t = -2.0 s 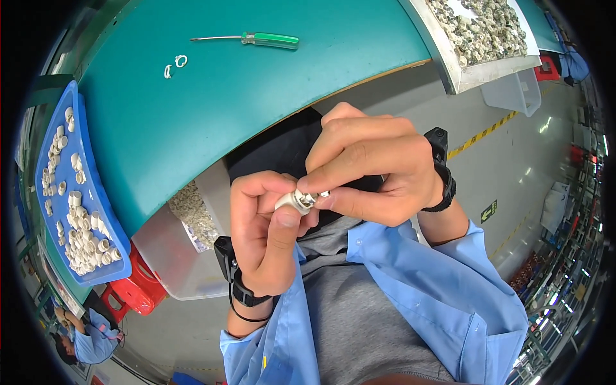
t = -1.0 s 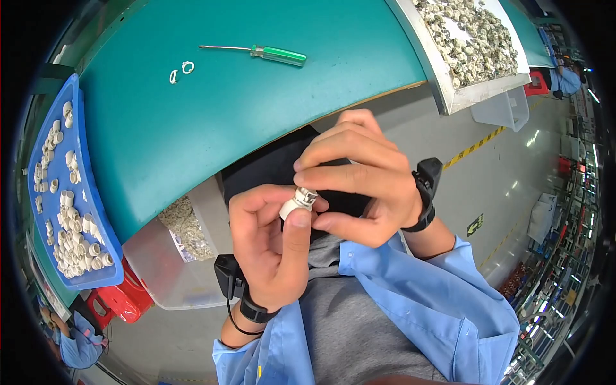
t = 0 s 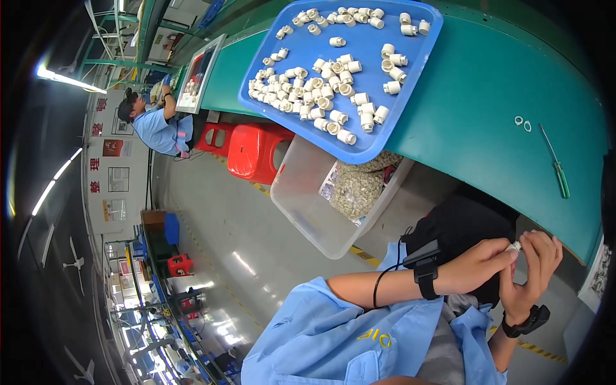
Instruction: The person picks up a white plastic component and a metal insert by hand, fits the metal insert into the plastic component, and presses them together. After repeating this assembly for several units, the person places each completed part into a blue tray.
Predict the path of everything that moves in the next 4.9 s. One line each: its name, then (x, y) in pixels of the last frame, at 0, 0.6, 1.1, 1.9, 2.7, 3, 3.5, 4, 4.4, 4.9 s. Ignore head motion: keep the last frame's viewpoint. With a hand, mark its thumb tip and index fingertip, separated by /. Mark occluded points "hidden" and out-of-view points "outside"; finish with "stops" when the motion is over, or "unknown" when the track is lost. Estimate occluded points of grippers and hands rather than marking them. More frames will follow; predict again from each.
white plastic housing: (513, 248) (493, 243) (497, 222) (497, 225) (496, 227) (502, 221) (501, 212) (494, 215) (495, 217) (499, 223)
small metal insert: (517, 245) (499, 237) (506, 214) (505, 217) (504, 218) (509, 213) (508, 207) (502, 210) (502, 212) (508, 216)
left hand: (516, 253)/(511, 270) (498, 237)/(504, 253) (501, 212)/(510, 236) (502, 215)/(511, 234) (501, 212)/(510, 234) (505, 210)/(513, 233) (507, 211)/(512, 231) (507, 215)/(509, 228) (510, 213)/(514, 224) (503, 215)/(517, 238)
right hand: (516, 259)/(525, 240) (496, 248)/(507, 235) (493, 233)/(511, 221) (498, 225)/(510, 213) (493, 227)/(510, 215) (496, 226)/(512, 213) (497, 222)/(509, 209) (490, 222)/(503, 208) (491, 222)/(503, 210) (498, 236)/(509, 221)

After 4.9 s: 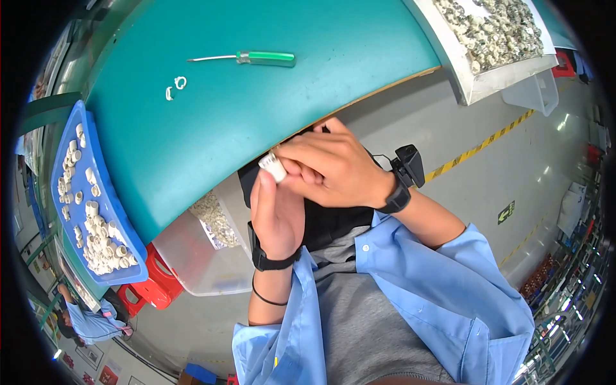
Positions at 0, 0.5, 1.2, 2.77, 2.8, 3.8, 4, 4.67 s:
white plastic housing: (275, 170) (397, 52) hidden hidden hidden hidden hidden hidden
small metal insert: (268, 160) (426, 47) hidden hidden hidden hidden hidden hidden
white plastic housing: hidden hidden hidden (243, 268) (242, 264) (255, 261) (261, 254) (280, 237)
small metal insert: hidden hidden hidden (281, 239) (284, 235) (282, 251) (285, 251) (306, 239)
left hand: (252, 175)/(300, 164) (300, 213)/(347, 184) (234, 270)/(249, 237) (310, 241)/(287, 229) (305, 238)/(283, 226) (296, 257)/(276, 227) (290, 259)/(281, 230) (304, 243)/(305, 221)
right hand: (287, 180)/(282, 156) (398, 61)/(380, 27) unknown

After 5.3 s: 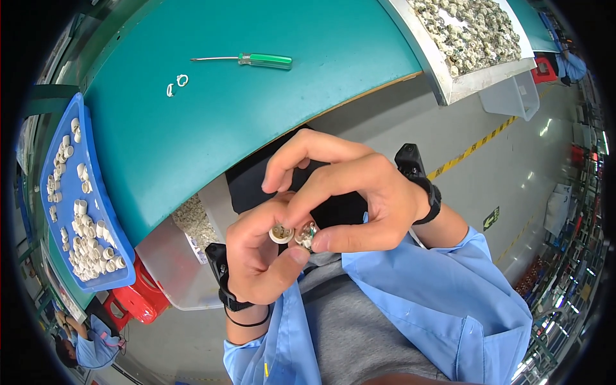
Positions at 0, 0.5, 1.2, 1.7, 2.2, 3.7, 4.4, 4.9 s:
white plastic housing: (281, 232) (282, 221) (295, 215) (303, 208) (302, 229) (310, 215) (303, 208) (279, 181)
small metal insert: (307, 235) (310, 207) (309, 211) (311, 205) (322, 226) (312, 204) (303, 198) (270, 172)
left hand: (297, 247)/(303, 223) (287, 234)/(283, 191) (273, 213)/(294, 193) (278, 203)/(293, 188) (301, 227)/(305, 196) (312, 220)/(300, 181) (303, 205)/(325, 206) (265, 183)/(300, 178)
right hand: (318, 244)/(291, 221) (323, 218)/(310, 206) (323, 214)/(305, 208) (320, 218)/(310, 199) (324, 226)/(320, 218) (317, 212)/(317, 190) (313, 204)/(311, 193) (293, 193)/(281, 164)

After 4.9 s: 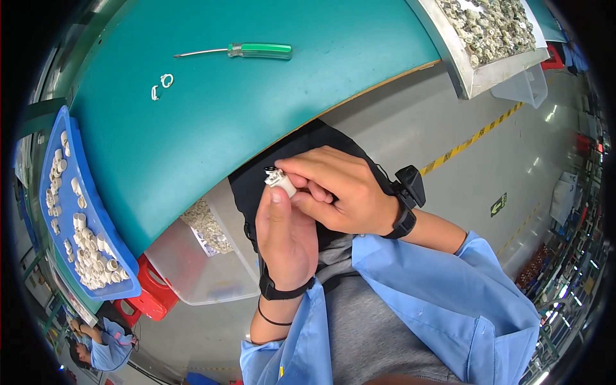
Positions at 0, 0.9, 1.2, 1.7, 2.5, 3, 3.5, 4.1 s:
white plastic housing: (283, 185) (269, 179) (269, 182) (272, 185) (267, 173) outside outside outside
small metal insert: (273, 175) (260, 167) (260, 170) (265, 169) (260, 162) hidden hidden hidden
left hand: (268, 190)/(306, 181) (254, 174)/(287, 164) (247, 176)/(283, 166) (250, 176)/(287, 176) (249, 181)/(286, 176) unknown
right hand: (299, 195)/(284, 166) (275, 185)/(266, 147) (272, 189)/(264, 152) (282, 175)/(271, 147) (283, 183)/(273, 157) (480, 22)/(482, 5) (467, 9)/(464, 1) (482, 13)/(479, 8)

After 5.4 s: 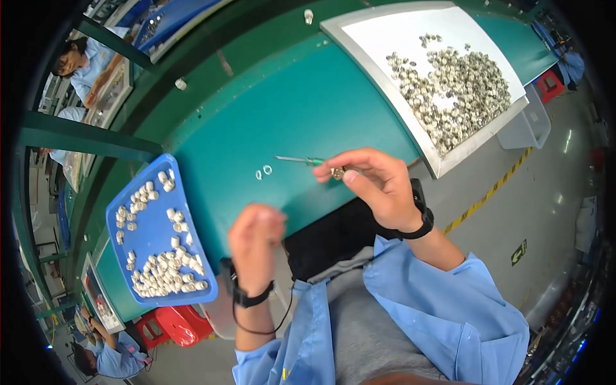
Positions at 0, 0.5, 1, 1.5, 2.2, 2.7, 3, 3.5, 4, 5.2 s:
white plastic housing: hidden (316, 213) (320, 229) (316, 230) (312, 231) (315, 237) (307, 234) (313, 223) (299, 218) (314, 217)
small metal insert: (337, 173) (339, 199) (330, 211) (319, 208) (335, 215) (341, 222) (341, 218) (340, 213) (339, 208) (322, 211)
left hand: (256, 214)/(269, 218) (327, 202)/(338, 192) (312, 213)/(333, 209) (311, 212)/(321, 212) (334, 220)/(326, 217) (341, 230)/(337, 224) (330, 226)/(323, 223) (332, 218)/(323, 216) (304, 219)/(309, 208) (319, 221)/(310, 196)
right hand: (343, 177)/(327, 161) (348, 199)/(339, 188) (345, 210)/(344, 205) (335, 212)/(336, 206) (349, 220)/(350, 212) (349, 221)/(348, 211) (342, 220)/(340, 211) (341, 219)/(346, 214) (345, 212)/(344, 204) (326, 214)/(328, 200)

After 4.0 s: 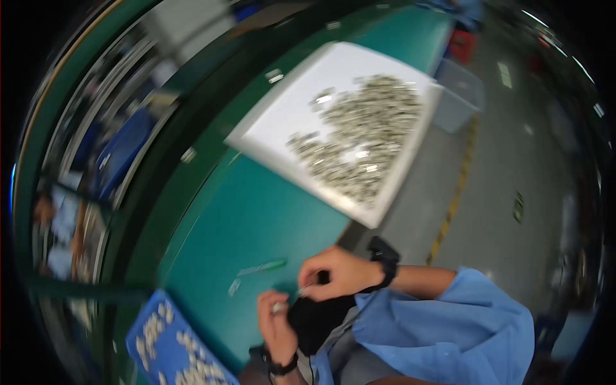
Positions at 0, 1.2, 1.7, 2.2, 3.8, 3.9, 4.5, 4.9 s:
white plastic housing: (278, 308) (279, 308) (290, 305) (296, 302) (323, 324) (322, 323) (304, 310) (304, 309)
small metal insert: (302, 292) (279, 304) (289, 302) (294, 294) (316, 321) (314, 321) (299, 306) (299, 307)
left hand: (282, 308)/(283, 297) (287, 308)/(268, 295) (290, 307)/(275, 293) (302, 302)/(283, 291) (314, 324)/(325, 318) (312, 322)/(326, 316) (296, 311)/(311, 307) (296, 313)/(312, 304)
right hand: (308, 293)/(306, 287) (284, 304)/(279, 295) (295, 302)/(288, 296) (307, 303)/(293, 290) (323, 326)/(318, 314) (322, 326)/(316, 314) (313, 313)/(306, 301) (309, 314)/(301, 298)

